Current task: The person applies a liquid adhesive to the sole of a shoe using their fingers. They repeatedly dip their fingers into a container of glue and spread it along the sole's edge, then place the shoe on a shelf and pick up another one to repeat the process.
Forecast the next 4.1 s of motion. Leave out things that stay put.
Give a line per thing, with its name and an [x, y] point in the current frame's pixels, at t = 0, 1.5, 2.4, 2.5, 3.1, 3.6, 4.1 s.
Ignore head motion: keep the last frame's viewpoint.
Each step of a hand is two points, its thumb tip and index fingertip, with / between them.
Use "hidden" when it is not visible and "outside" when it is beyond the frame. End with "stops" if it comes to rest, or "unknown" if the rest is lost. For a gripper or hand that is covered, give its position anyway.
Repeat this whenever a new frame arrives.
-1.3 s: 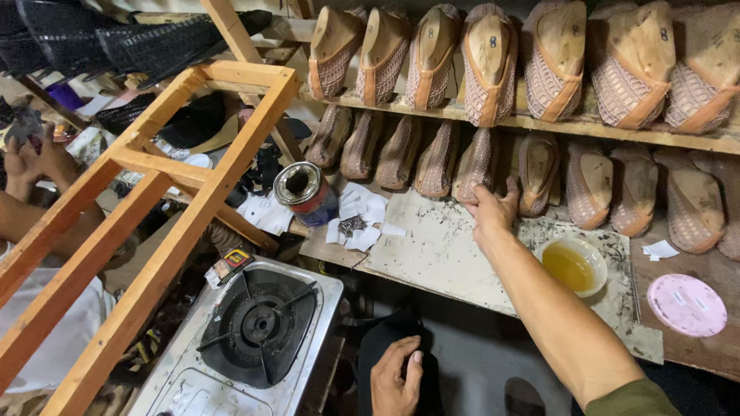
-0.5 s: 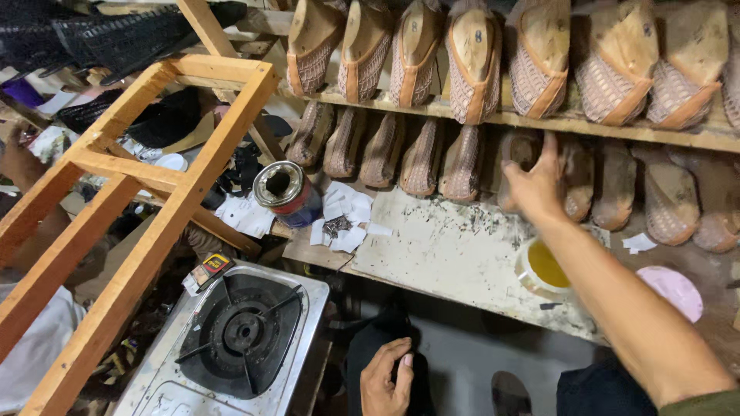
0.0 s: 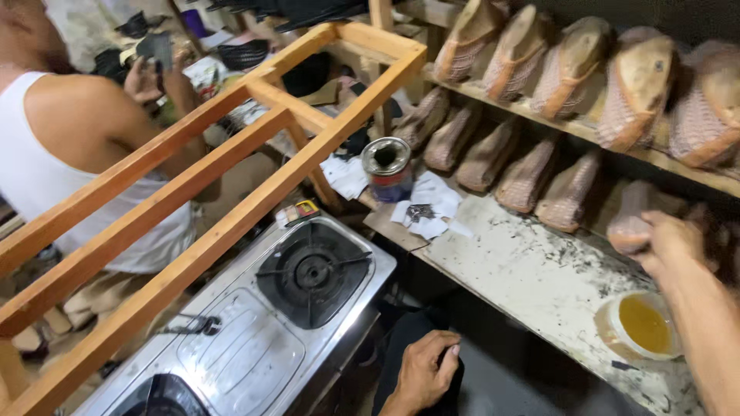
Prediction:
pink woven shoe on a wooden last: [631, 217] outside outside outside outside outside outside
left hand: [463, 340]/[463, 332] [564, 370]/[584, 352] [574, 362]/[581, 341] [562, 347]/[580, 344] [612, 376]/[622, 352] [622, 390]/[632, 363] [618, 412]/[616, 370]
right hand: [634, 192]/[645, 189] outside/[637, 414] [672, 368]/[680, 349] [682, 354]/[703, 331] outside/[644, 395] outside outside/[653, 402]

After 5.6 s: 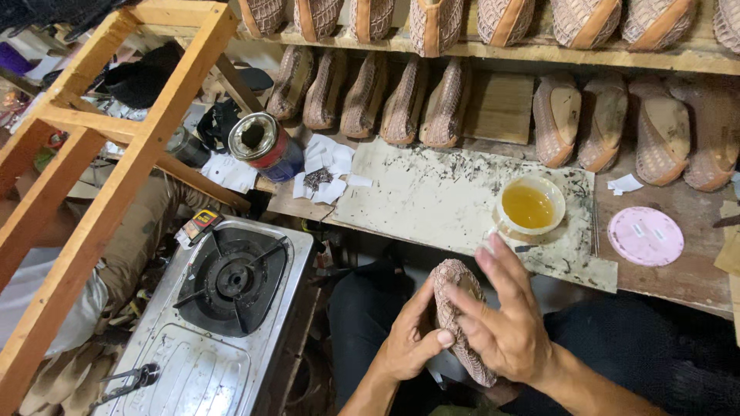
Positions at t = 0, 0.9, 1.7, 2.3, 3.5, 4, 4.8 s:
pink woven shoe on a wooden last: [462, 320] [439, 305] [434, 318] [439, 312] [455, 293] [447, 293] [449, 289]
left hand: [452, 336]/[441, 271] [394, 285]/[408, 252] [406, 311]/[425, 274] [406, 304]/[426, 275] [429, 296]/[439, 259] [416, 289]/[435, 257] [418, 281]/[442, 254]
right hand: [469, 312]/[453, 281] [480, 267]/[474, 254] [453, 341]/[437, 309] [445, 361]/[429, 335] [461, 349]/[446, 309] [458, 368]/[448, 343] [486, 318]/[476, 299]

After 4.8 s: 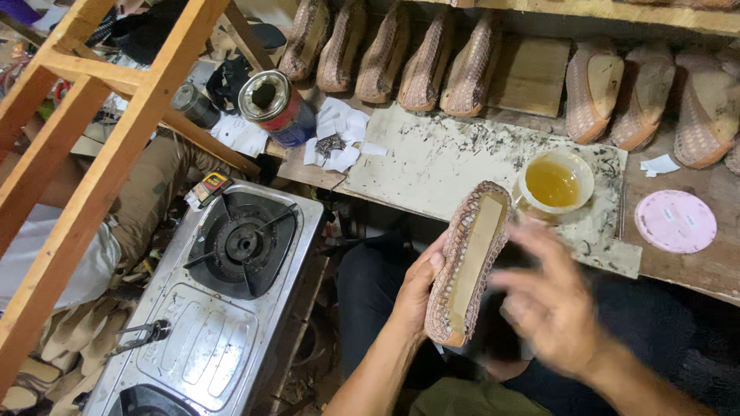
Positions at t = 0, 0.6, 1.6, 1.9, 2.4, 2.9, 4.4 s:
pink woven shoe on a wooden last: [468, 263] [474, 273] [460, 274] [458, 274] [452, 287] [421, 261] [457, 285]
left hand: [437, 253]/[462, 227] [445, 257]/[473, 236] [430, 258]/[458, 235] [432, 270]/[446, 238] [418, 280]/[440, 244] [372, 254]/[412, 234] [431, 264]/[445, 244]
right hand: [510, 296]/[499, 276] [467, 357]/[446, 329] [464, 371]/[452, 342] [460, 377]/[443, 344] [505, 267]/[495, 251] [477, 334]/[493, 262] [441, 372]/[424, 343]

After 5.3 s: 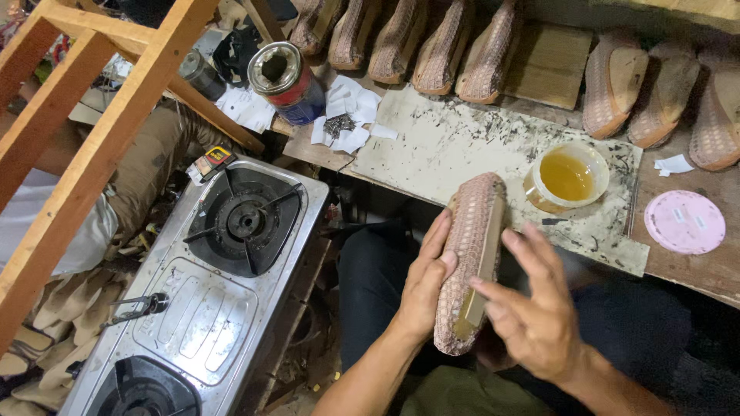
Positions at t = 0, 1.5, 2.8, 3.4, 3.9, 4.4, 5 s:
pink woven shoe on a wooden last: [469, 262] [480, 259] [475, 278] [487, 265] [479, 274] [449, 288] [464, 290]
left hand: [448, 256]/[450, 218] [456, 255]/[457, 216] [449, 266]/[460, 228] [463, 263]/[466, 219] [455, 276]/[459, 227] [427, 274]/[442, 233] [444, 269]/[463, 237]
right hand: [488, 309]/[474, 288] [491, 325]/[477, 299] [572, 226]/[560, 220] [494, 311]/[490, 270] [493, 318]/[478, 291] [547, 207]/[564, 182] [538, 271]/[529, 243]

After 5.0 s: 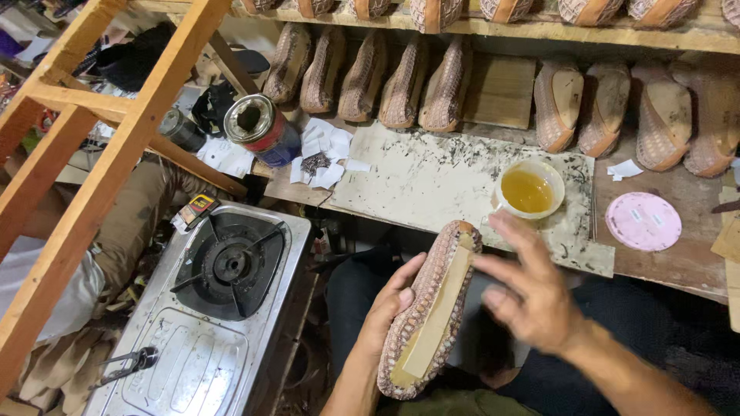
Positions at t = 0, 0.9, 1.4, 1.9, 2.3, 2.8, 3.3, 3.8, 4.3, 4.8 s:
pink woven shoe on a wooden last: [430, 310] [442, 307] [430, 307] [424, 306] [429, 303] [421, 312] [417, 314] [419, 280] [399, 299] [426, 308]
left hand: [408, 291]/[426, 259] [424, 303]/[438, 261] [411, 300]/[424, 258] [401, 304]/[417, 259] [411, 302]/[424, 258] [396, 298]/[420, 261] [390, 298]/[419, 262] [420, 308]/[383, 290] [377, 284]/[391, 246] [402, 287]/[428, 252]
right hand: [487, 284]/[479, 259] [478, 276]/[467, 254] [507, 232]/[509, 224] [515, 214]/[523, 218] [466, 267]/[463, 235] [475, 261]/[467, 232] [476, 274]/[465, 243] [521, 243]/[514, 220] [518, 209]/[528, 202] [467, 278]/[445, 257]

